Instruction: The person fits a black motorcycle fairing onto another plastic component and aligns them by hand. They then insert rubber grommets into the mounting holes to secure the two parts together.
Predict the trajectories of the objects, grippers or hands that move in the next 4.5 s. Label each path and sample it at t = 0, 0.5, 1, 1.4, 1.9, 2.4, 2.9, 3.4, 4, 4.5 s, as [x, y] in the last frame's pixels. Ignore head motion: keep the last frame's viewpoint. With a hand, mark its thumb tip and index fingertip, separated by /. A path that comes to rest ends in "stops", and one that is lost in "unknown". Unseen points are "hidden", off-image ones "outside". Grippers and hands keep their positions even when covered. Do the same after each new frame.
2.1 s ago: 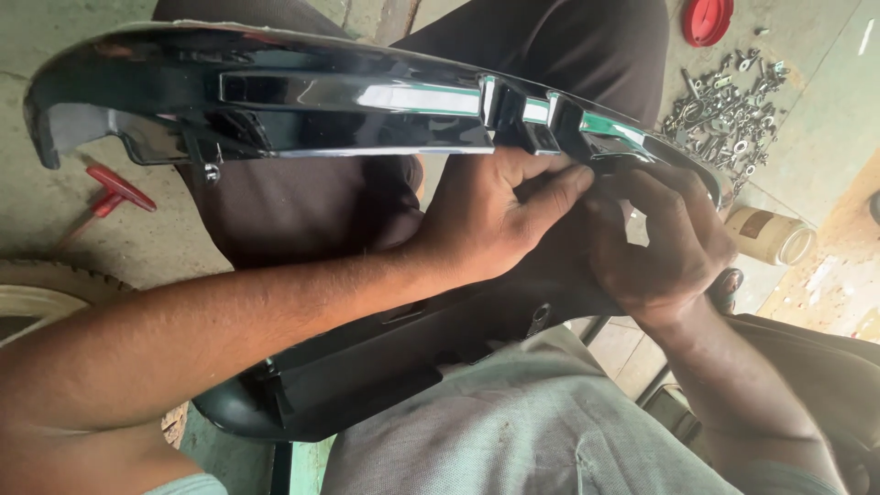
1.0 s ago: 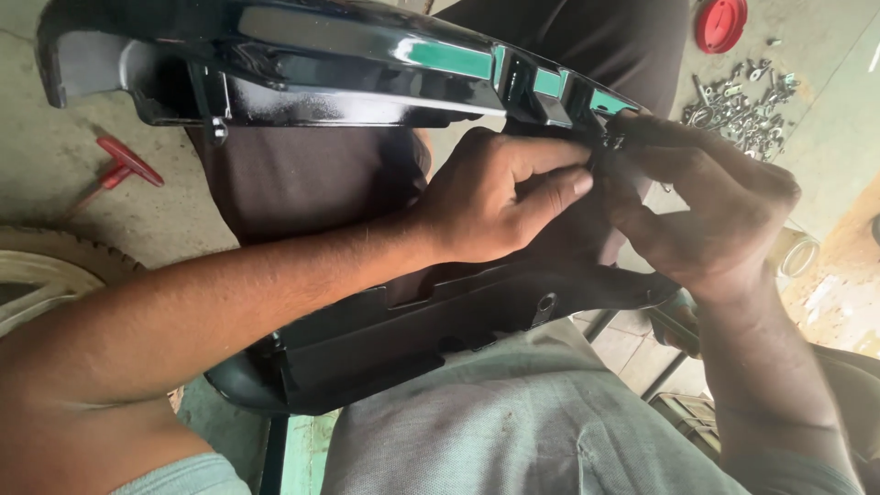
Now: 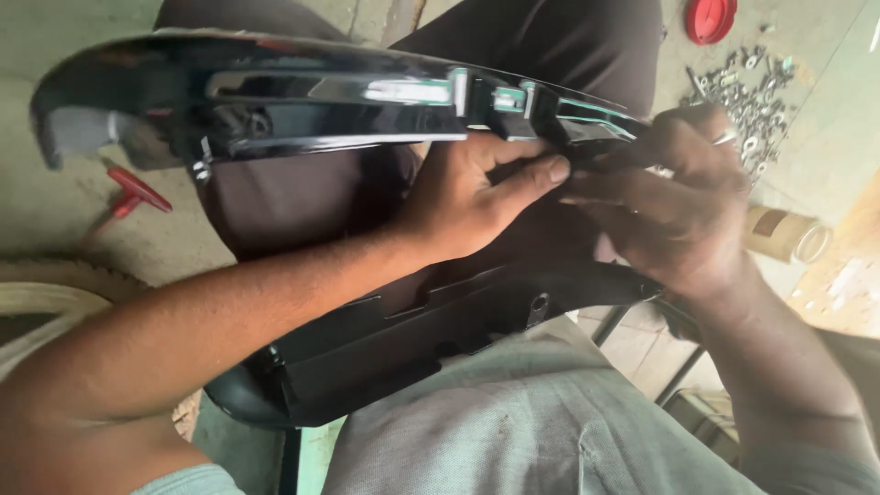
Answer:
glossy black motorcycle fairing: [509, 99] [552, 109] [554, 108] [571, 110] [585, 117] [565, 149] [548, 196] [532, 205] [572, 163] [596, 127]
black rubber grommet: [579, 166] [583, 165] [590, 172] [602, 178] [603, 176] [585, 211] [581, 249] [565, 256] [597, 219] [605, 198]
left hand: [563, 176]/[564, 160] [583, 169]/[587, 164] [585, 174]/[571, 180] [605, 172]/[596, 167] [603, 178]/[596, 171] [594, 202]/[592, 197] [610, 198]/[607, 192] [591, 222]/[584, 216] [628, 216]/[621, 207] [609, 201]/[595, 202]
right hand: [571, 188]/[579, 180] [579, 184]/[600, 168] [595, 182]/[632, 160] [600, 198]/[621, 180] [604, 197]/[624, 177] [585, 235]/[569, 218] [564, 268]/[549, 288] [552, 276]/[532, 278] [596, 230]/[575, 229] [639, 232]/[615, 201]

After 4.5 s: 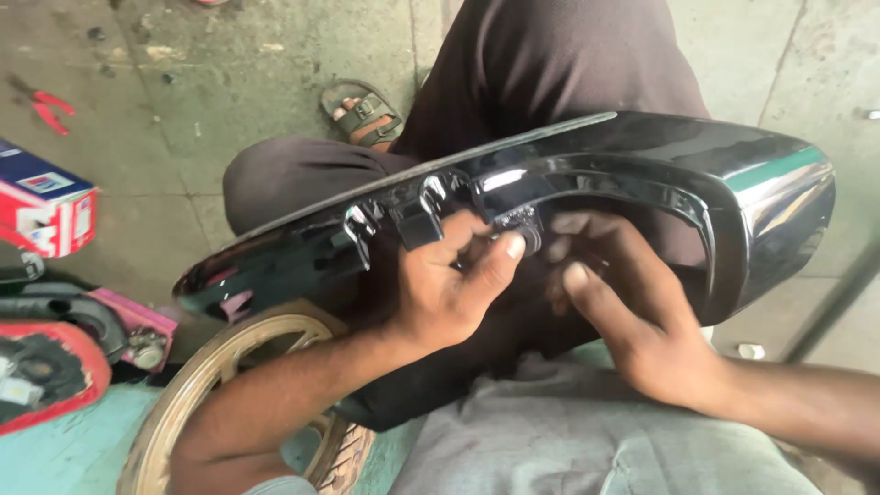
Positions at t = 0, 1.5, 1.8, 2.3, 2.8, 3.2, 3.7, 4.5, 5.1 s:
glossy black motorcycle fairing: [495, 172] [490, 209] [489, 208] [477, 217] [471, 210] [476, 204] [470, 201] [448, 204] [444, 211]
black rubber grommet: [527, 241] [492, 271] [491, 271] [488, 270] [486, 271] [498, 269] [496, 266] [480, 264] [477, 262]
left hand: [519, 247]/[523, 243] [505, 272]/[480, 296] [502, 268]/[482, 297] [521, 269]/[502, 247] [506, 280]/[495, 273] [517, 273]/[483, 296] [517, 277]/[488, 274] [499, 272]/[473, 257] [489, 272]/[469, 263]
right hand: [578, 270]/[558, 232] [535, 220]/[501, 167] [536, 231]/[510, 163] [535, 240]/[498, 169] [532, 231]/[507, 158] [539, 249]/[474, 151] [545, 260]/[444, 152] [513, 262]/[424, 152] [508, 266]/[403, 168]

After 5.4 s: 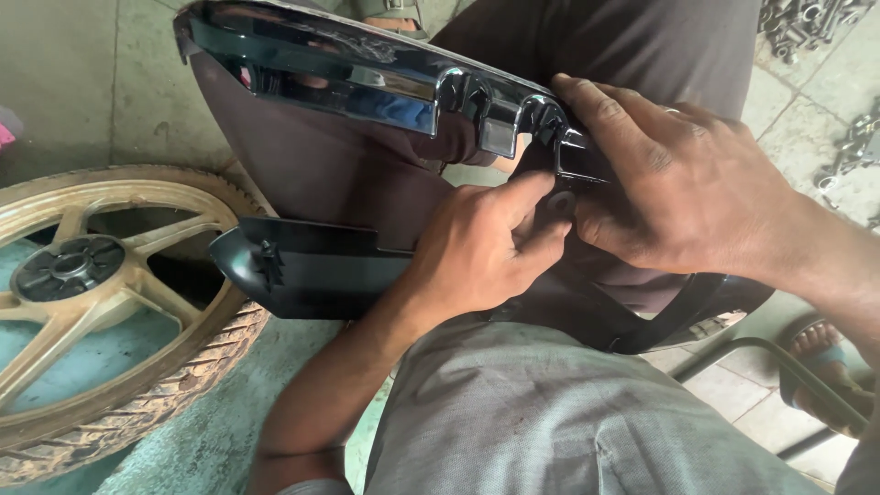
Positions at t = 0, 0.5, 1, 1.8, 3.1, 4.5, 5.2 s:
glossy black motorcycle fairing: [567, 138] [554, 134] [539, 127] [537, 132] [527, 128] [510, 130] [505, 110]
black rubber grommet: [561, 205] [558, 202] [548, 191] [538, 191] [534, 187] [541, 191] [506, 175]
left hand: [565, 224]/[542, 214] [561, 213]/[540, 207] [547, 205]/[546, 197] [531, 203]/[538, 184] [552, 199]/[523, 176] [288, 381]/[288, 357] [507, 192]/[504, 136]
right hand: [583, 216]/[574, 68] [586, 217]/[559, 68] [557, 214]/[550, 70] [547, 206]/[534, 80] [560, 207]/[536, 79] [575, 200]/[524, 95] [542, 187]/[529, 168]

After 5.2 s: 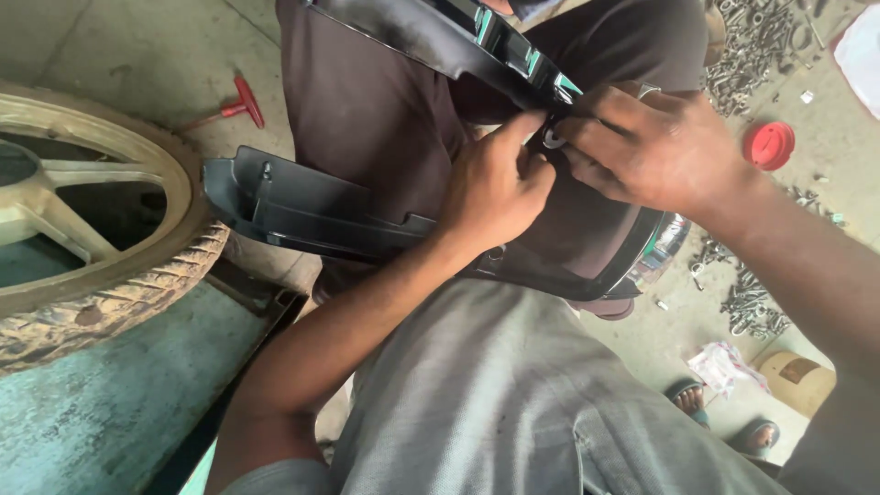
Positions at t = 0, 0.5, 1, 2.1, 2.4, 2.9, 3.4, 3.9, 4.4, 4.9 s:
glossy black motorcycle fairing: [557, 88] [563, 95] [559, 90] [540, 89] [540, 89] [592, 99] [579, 74] [579, 74] [579, 74] [583, 96]
black rubber grommet: [553, 136] [560, 137] [555, 137] [551, 133] [539, 136] [600, 121] [686, 123] stops
left hand: [538, 162]/[543, 115] [545, 168]/[551, 122] [540, 173]/[548, 126] [542, 180]/[557, 165] [549, 159]/[530, 179] [576, 149]/[580, 109] [556, 135]/[559, 148] [776, 345]/[796, 346] [756, 307]/[774, 303] [562, 157]/[569, 111]
right hand: [575, 157]/[574, 134] [562, 159]/[581, 132] [562, 153]/[585, 134] [571, 154]/[567, 62] [551, 156]/[551, 62] [768, 163]/[764, 160] [653, 230]/[660, 233] [785, 270]/[734, 253] [725, 245]/[694, 280] [570, 75]/[538, 44]

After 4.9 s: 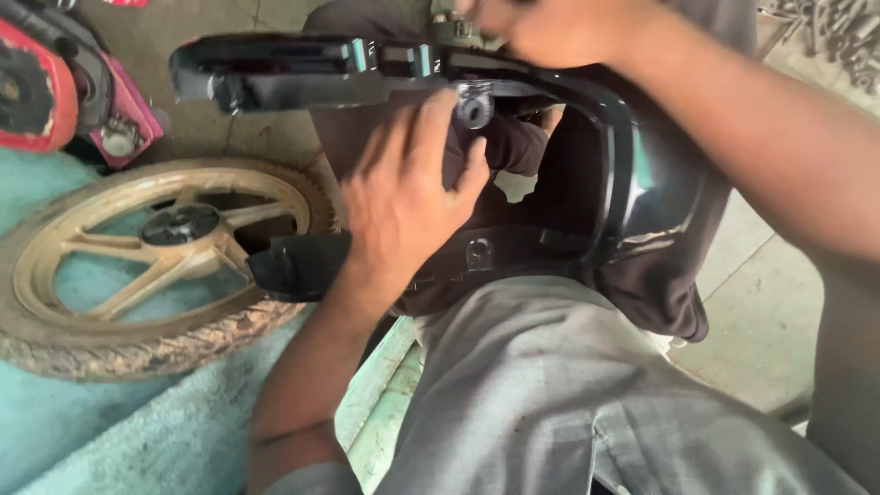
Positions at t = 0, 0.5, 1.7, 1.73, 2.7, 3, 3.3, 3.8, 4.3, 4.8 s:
glossy black motorcycle fairing: [481, 69] [462, 94] [482, 86] [482, 86] [478, 96] [480, 99] [480, 104] [480, 98] [484, 94] [486, 93]
black rubber grommet: [473, 111] [443, 134] [455, 118] [454, 118] [446, 124] [444, 126] [449, 135] [446, 129] [440, 128] [448, 126]
left hand: [474, 141]/[448, 99] [450, 155]/[450, 127] [467, 143]/[450, 125] [469, 145]/[452, 123] [466, 145]/[437, 129] [473, 148]/[435, 125] [475, 162]/[450, 122] [477, 150]/[455, 133] [467, 161]/[451, 118] [465, 153]/[449, 128]
right hand: [510, 33]/[473, 17] [494, 75]/[537, 110] [518, 114]/[524, 111] [519, 113]/[524, 110] [513, 122]/[524, 121] [519, 126]/[524, 114] [519, 129]/[523, 114] [524, 127]/[520, 114] [528, 123]/[528, 119] [530, 124]/[526, 111]

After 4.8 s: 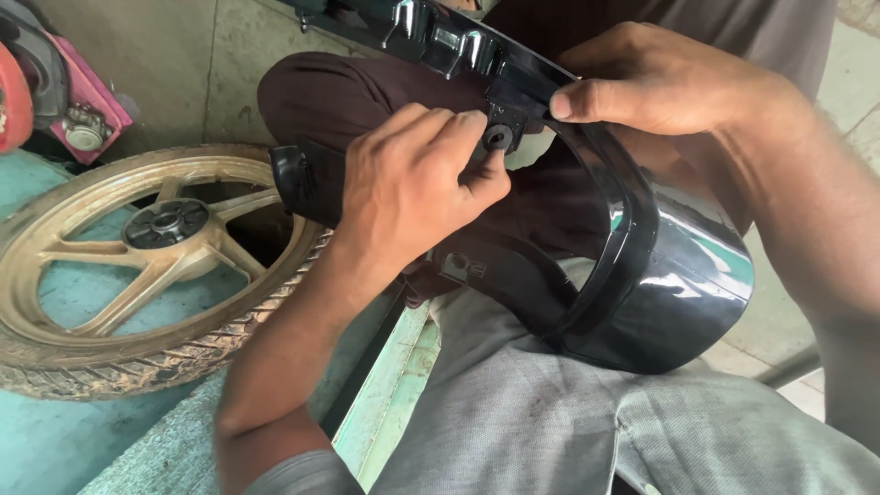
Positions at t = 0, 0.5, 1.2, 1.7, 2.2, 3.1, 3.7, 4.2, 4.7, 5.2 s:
left hand: [494, 150]/[476, 123] [497, 149]/[470, 142] [500, 150]/[479, 128] [501, 144]/[481, 138] [499, 152]/[472, 151] [493, 163]/[483, 120] [480, 167]/[492, 161] [493, 155]/[482, 179] [476, 150]/[494, 94] [477, 154]/[510, 75]
right hand: [564, 112]/[550, 90] [563, 116]/[545, 90] [564, 113]/[545, 97] [559, 114]/[541, 99] [556, 118]/[542, 88] [563, 115]/[541, 104] [558, 113]/[545, 100] [549, 116]/[534, 97] [543, 99]/[548, 113] [537, 108]/[543, 111]

